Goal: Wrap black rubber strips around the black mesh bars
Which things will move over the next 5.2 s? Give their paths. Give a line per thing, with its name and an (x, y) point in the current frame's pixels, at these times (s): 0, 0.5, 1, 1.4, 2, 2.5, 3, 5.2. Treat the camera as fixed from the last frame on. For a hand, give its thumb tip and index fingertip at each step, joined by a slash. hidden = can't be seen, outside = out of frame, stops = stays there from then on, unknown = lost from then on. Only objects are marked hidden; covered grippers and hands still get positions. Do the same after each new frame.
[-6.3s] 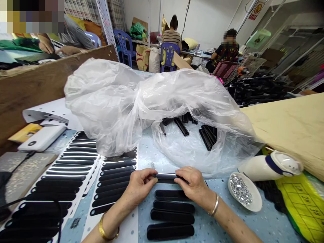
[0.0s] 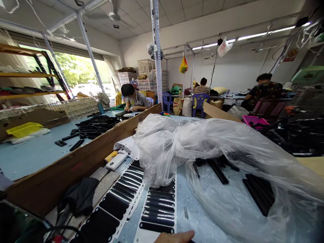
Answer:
black mesh bar: hidden hidden (207, 224) (207, 224) (207, 224) (207, 224) (215, 232) (214, 236)
black mesh bar: hidden hidden outside (212, 241) (211, 238) (210, 236) (215, 241) outside

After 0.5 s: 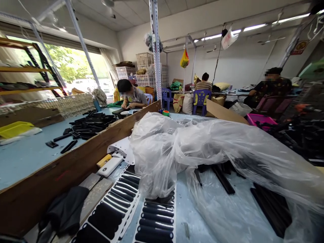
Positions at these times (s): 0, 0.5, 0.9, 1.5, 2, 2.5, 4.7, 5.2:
white backing sheet with black strips: (157, 220) (157, 220) (157, 220) (157, 220) (157, 220) (157, 220) hidden outside
left hand: (180, 223)/(176, 232) outside outside outside outside (204, 242)/(207, 229) unknown

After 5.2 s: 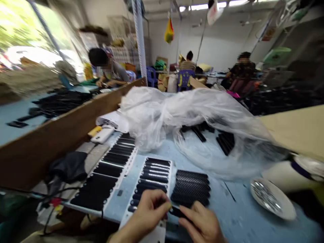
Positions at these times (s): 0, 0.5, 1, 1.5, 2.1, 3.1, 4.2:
black mesh bar: (190, 200) (190, 200) (193, 211) (189, 208) (187, 208) (189, 207) (192, 208)
black rubber strip: (177, 211) (190, 209) (193, 208) (189, 206) (187, 207) (189, 206) (192, 207)
left hand: (172, 207)/(169, 210) (176, 198)/(173, 200) (172, 204)/(177, 201) (172, 203)/(179, 193) (173, 202)/(179, 193) (171, 204)/(182, 201) (128, 220)/(119, 237)
right hand: (184, 224)/(177, 212) (211, 220)/(203, 210) (215, 217)/(210, 212) (204, 211)/(199, 206) (203, 211)/(197, 208) (203, 212)/(198, 203) (154, 228)/(147, 216)

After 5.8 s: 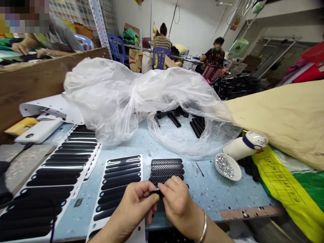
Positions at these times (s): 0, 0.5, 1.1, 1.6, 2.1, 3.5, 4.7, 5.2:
black rubber strip: (158, 192) (176, 176) (173, 172) (163, 176) (162, 177) (162, 177) (163, 177) (168, 176)
left hand: (164, 193)/(158, 201) (153, 181)/(150, 172) (153, 178)/(155, 176) (150, 180)/(154, 179) (150, 179)/(155, 178) (151, 178)/(156, 173) stops
right hand: (165, 192)/(156, 191) (186, 183)/(182, 180) (183, 174)/(178, 171) (175, 177)/(170, 174) (174, 176)/(169, 176) (174, 175)/(170, 177) (174, 178)/(169, 176) (191, 177)/(188, 173)

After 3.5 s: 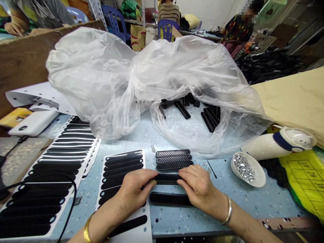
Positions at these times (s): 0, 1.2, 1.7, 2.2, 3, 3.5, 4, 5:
white backing sheet with black strips: (122, 194) (122, 194) (122, 194) (117, 214) (103, 241) (113, 231) (120, 194) (120, 194)
black rubber strip: hidden hidden hidden (111, 222) outside (108, 236) (172, 195) (178, 165)
right hand: (181, 178)/(176, 179) (181, 182)/(176, 179) (202, 182)/(199, 176) outside/(113, 242) outside (101, 225)/(94, 239) (162, 196)/(161, 192) (191, 167)/(187, 165)

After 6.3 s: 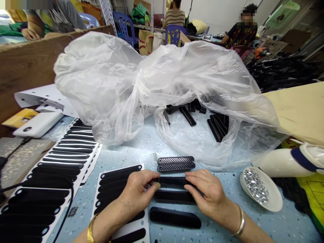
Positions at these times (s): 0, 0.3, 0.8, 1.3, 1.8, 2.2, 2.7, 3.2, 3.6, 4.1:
black mesh bar: (173, 183) (172, 182) (173, 182) (173, 182) (175, 181) (175, 181) (174, 180) (176, 180) stops
black rubber strip: (173, 181) (173, 180) (173, 180) (173, 181) (175, 180) (176, 179) (174, 179) (177, 179) stops
left hand: (158, 183)/(162, 179) (158, 183)/(162, 180) (159, 182)/(165, 179) (158, 185)/(167, 179) (159, 183)/(169, 179) (158, 183)/(169, 178) (160, 184)/(168, 180) stops
right hand: (188, 184)/(183, 181) (188, 182)/(183, 180) (187, 182)/(182, 179) (187, 181)/(182, 179) (187, 182)/(183, 179) (187, 183)/(183, 179) (187, 183)/(182, 179) (192, 183)/(188, 174) (196, 186)/(196, 174) (193, 172)/(196, 180)

